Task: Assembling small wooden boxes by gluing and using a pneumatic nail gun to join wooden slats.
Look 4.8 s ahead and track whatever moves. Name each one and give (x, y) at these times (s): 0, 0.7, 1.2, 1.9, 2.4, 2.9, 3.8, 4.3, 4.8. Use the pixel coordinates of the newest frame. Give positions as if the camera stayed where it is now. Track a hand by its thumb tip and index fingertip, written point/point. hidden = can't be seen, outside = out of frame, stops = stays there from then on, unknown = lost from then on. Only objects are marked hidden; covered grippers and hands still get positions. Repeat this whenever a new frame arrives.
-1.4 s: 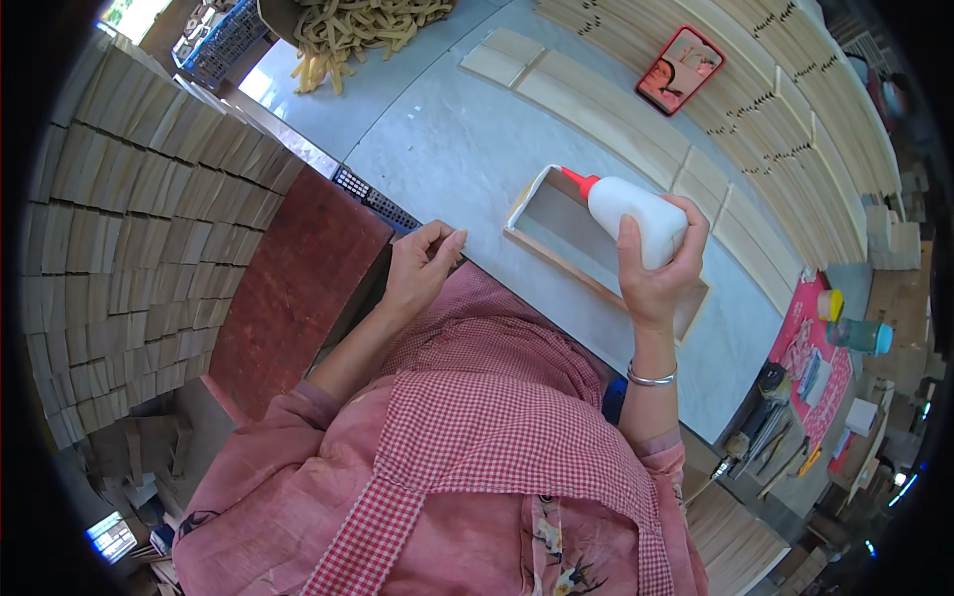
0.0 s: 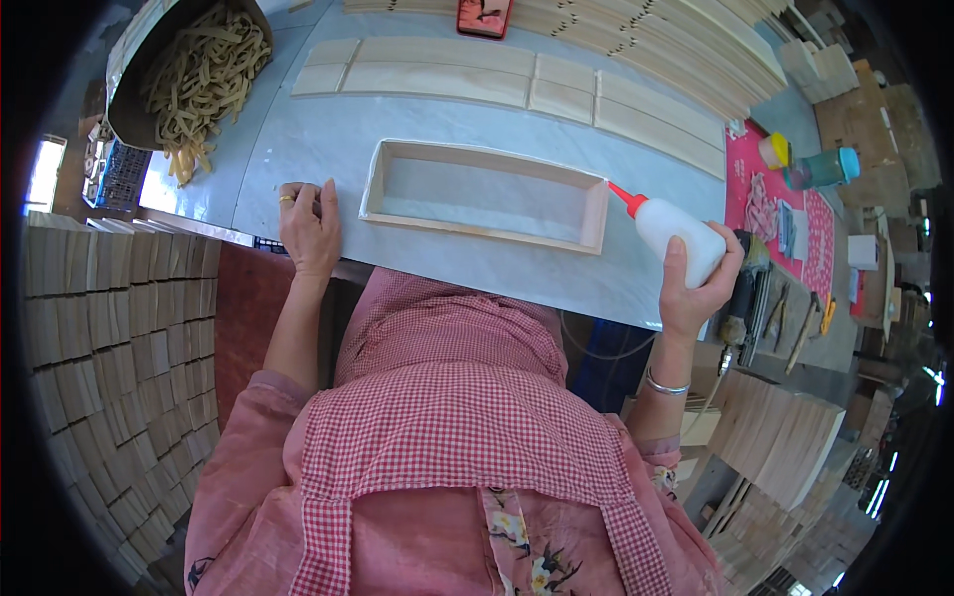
white glue bottle with red nozzle: (675, 238) (616, 279) (455, 236) (580, 278) (652, 304) (731, 274) (744, 201) (747, 172) (747, 172)
left hand: (330, 184)/(322, 199) (334, 185)/(329, 198) (337, 188)/(331, 201) (331, 186)/(326, 199) (326, 185)/(320, 199) (318, 189)/(314, 203) (298, 183)/(287, 198) (334, 198)/(331, 204) (336, 195)/(330, 197)
right hand: (673, 242)/(710, 227) (621, 290)/(650, 258) (455, 249)/(488, 200) (583, 286)/(623, 252) (654, 311)/(690, 287) (724, 290)/(746, 290) (801, 262)/(802, 266) (645, 455)/(660, 453) (719, 426)/(699, 439)

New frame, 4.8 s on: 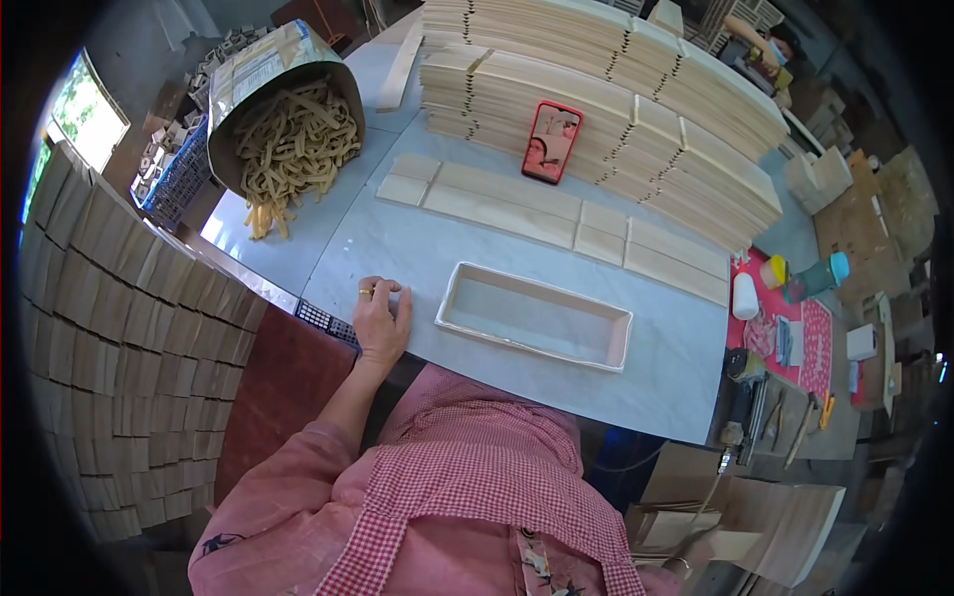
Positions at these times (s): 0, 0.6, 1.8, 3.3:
flat rectangular wooden panel: (680, 529) (526, 301) (515, 312) (537, 317)
left hand: (402, 296)/(396, 296) (433, 332)/(425, 311) (435, 326)/(434, 314) (416, 324)/(415, 315)
right hand: (717, 524)/(698, 538) (604, 364)/(588, 296) (576, 359)/(559, 302) (615, 375)/(619, 382)

